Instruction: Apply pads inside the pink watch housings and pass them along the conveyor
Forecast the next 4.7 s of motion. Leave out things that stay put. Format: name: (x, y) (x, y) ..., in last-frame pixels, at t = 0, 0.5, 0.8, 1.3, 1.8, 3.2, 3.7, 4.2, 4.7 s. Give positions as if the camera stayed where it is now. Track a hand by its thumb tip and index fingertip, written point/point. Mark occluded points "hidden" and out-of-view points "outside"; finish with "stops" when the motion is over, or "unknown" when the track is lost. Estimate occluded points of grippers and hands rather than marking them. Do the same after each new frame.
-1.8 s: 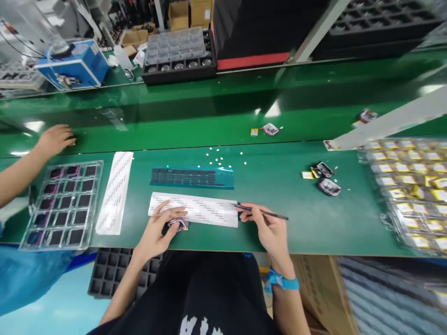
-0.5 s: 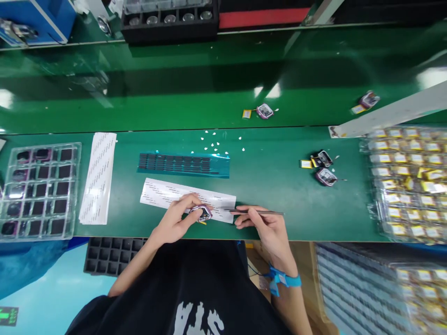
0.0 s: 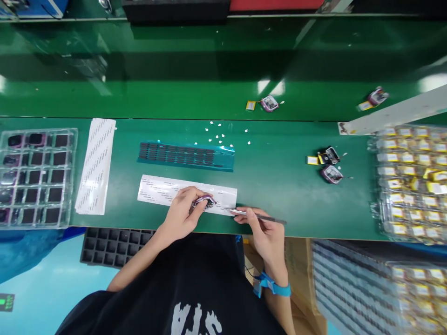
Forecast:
pink watch housing with battery: (205, 201) (205, 201) (201, 198) (210, 220) (214, 223) (214, 204) (198, 170) (209, 187) (210, 190)
metal tweezers: (257, 217) (252, 217) (264, 219) (262, 217) (258, 224) (256, 184) (238, 178) (246, 184) (243, 182)
left hand: (204, 200)/(206, 202) (205, 199)/(207, 202) (203, 197)/(200, 199) (214, 229)/(218, 209) (217, 233)/(219, 211) (207, 199)/(208, 199) (195, 169)/(201, 166) (206, 184)/(213, 179) (208, 188)/(215, 184)
right hand: (246, 209)/(235, 210) (242, 210)/(232, 211) (254, 213)/(241, 212) (251, 211)/(235, 214) (240, 214)/(225, 217) (246, 181)/(235, 173) (235, 178)/(226, 174) (239, 182)/(230, 178) (236, 180)/(227, 176)

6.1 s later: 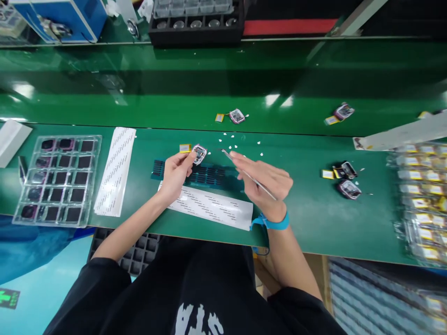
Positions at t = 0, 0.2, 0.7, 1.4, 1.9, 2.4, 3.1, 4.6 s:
pink watch housing with battery: (198, 154) (189, 147) (194, 153) (192, 154) (193, 154) (197, 153) (193, 148) (153, 116)
pink watch housing with battery: (237, 116) (237, 116) (237, 116) (237, 116) (237, 116) (237, 116) (237, 116) (220, 164)
metal tweezers: (250, 176) (229, 183) (226, 185) (224, 188) (225, 188) (229, 187) (236, 182) hidden
left hand: (197, 152)/(196, 160) (192, 149)/(189, 152) (202, 157)/(193, 163) (205, 155)/(193, 166) (207, 156)/(193, 166) (205, 157)/(202, 151) (203, 156)/(196, 150) (223, 161)/(220, 155)
right hand: (242, 169)/(227, 163) (225, 181)/(208, 176) (220, 180)/(205, 175) (221, 183)/(205, 175) (223, 182)/(203, 173) (223, 181)/(208, 169) (230, 175)/(217, 162) (245, 171)/(234, 163)

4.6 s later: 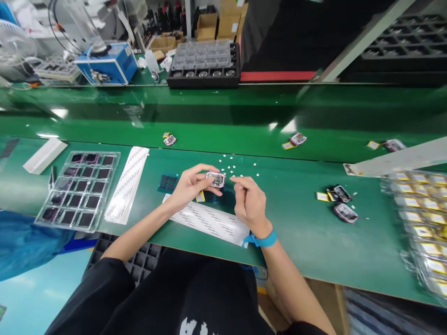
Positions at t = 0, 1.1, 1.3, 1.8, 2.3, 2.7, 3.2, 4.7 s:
pink watch housing with battery: (216, 180) (206, 189) (209, 187) (213, 189) stops
metal tweezers: hidden (220, 201) (226, 201) (229, 202) (229, 202) (231, 204) (228, 209) (236, 193)
left hand: (219, 178)/(217, 173) (211, 190)/(212, 188) (213, 189)/(211, 187) (221, 190)/(217, 187) (221, 191)/(220, 191) (221, 189)/(217, 187) (218, 188)/(214, 185) (217, 193)/(214, 188)
right hand: (237, 187)/(228, 180) (217, 192)/(215, 191) (221, 191)/(216, 187) (229, 187)/(219, 188) (234, 186)/(224, 182) (234, 184)/(220, 177) (228, 191)/(217, 186) (218, 184)/(218, 191)

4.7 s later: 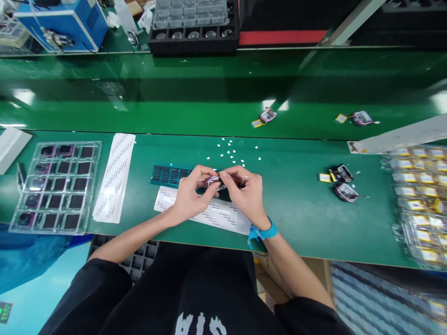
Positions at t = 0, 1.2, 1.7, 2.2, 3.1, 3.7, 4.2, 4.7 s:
pink watch housing with battery: (215, 182) (224, 213) (224, 207) (225, 207) (223, 207) (227, 199) stops
metal tweezers: (240, 181) (311, 169) (274, 215) (268, 214) (270, 211) (272, 210) (267, 205) (265, 205)
left hand: (218, 184)/(214, 178) (232, 215)/(234, 218) (226, 207)/(231, 209) (229, 207)/(234, 207) (226, 207)/(232, 208) (228, 207)/(236, 196) (229, 213)/(238, 195) (228, 211)/(236, 193)
right hand: (218, 173)/(218, 180) (311, 157)/(282, 158) (263, 205)/(251, 215) (255, 206)/(249, 222) (257, 203)/(253, 220) (258, 199)/(239, 208) (251, 195)/(234, 203) (250, 194)/(233, 204)

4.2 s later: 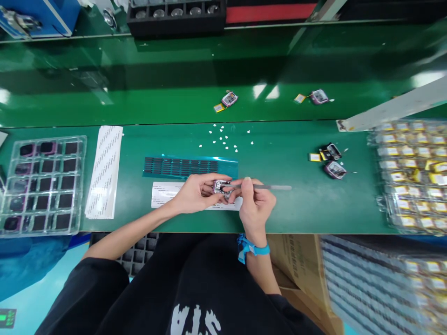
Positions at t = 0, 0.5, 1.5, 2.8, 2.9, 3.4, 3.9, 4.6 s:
pink watch housing with battery: (222, 187) (222, 186) (210, 169) (184, 138) (186, 139) stops
metal tweezers: (260, 187) (258, 187) (245, 160) (243, 161) (234, 167) (223, 173) (223, 175) (228, 177)
left hand: (224, 199)/(232, 181) (223, 197)/(230, 179) (207, 164)/(211, 165) (188, 145)/(188, 148) (191, 148)/(190, 151) (196, 151)/(186, 158) (198, 154)/(186, 161) (198, 151)/(191, 143)
right hand: (245, 178)/(228, 188) (243, 177)/(227, 189) (233, 158)/(222, 163) (227, 153)/(218, 142) (220, 161)/(211, 149) (208, 173)/(199, 164) (208, 175)/(197, 165) (213, 170)/(202, 157)

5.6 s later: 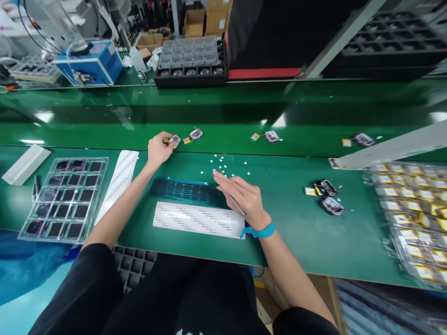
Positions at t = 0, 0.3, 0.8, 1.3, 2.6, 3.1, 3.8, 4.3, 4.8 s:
pink watch housing with battery: (174, 141) (169, 140) (153, 137) stops
pink watch housing with battery: (196, 134) (196, 133) (214, 160) (204, 191) (196, 188) (197, 191) (196, 191) (199, 194) (202, 192)
metal tweezers: (232, 198) (229, 198) (228, 199) (226, 200) (221, 194) hidden hidden (216, 202) (219, 198)
left hand: (177, 146)/(175, 141) (189, 136)/(189, 133) (207, 157)/(209, 157) (204, 184)/(205, 185) (207, 186)/(198, 187) (208, 190)/(197, 190) (204, 191)/(206, 190) (209, 194)/(209, 194) (208, 197)/(208, 191)
right hand: (220, 186)/(212, 175) (216, 189)/(208, 183) (231, 185)/(220, 182) (212, 192)/(211, 193) (210, 195)/(204, 190) (212, 195)/(203, 194) (214, 195)/(205, 195) (217, 191)/(205, 188) (221, 188)/(207, 184)

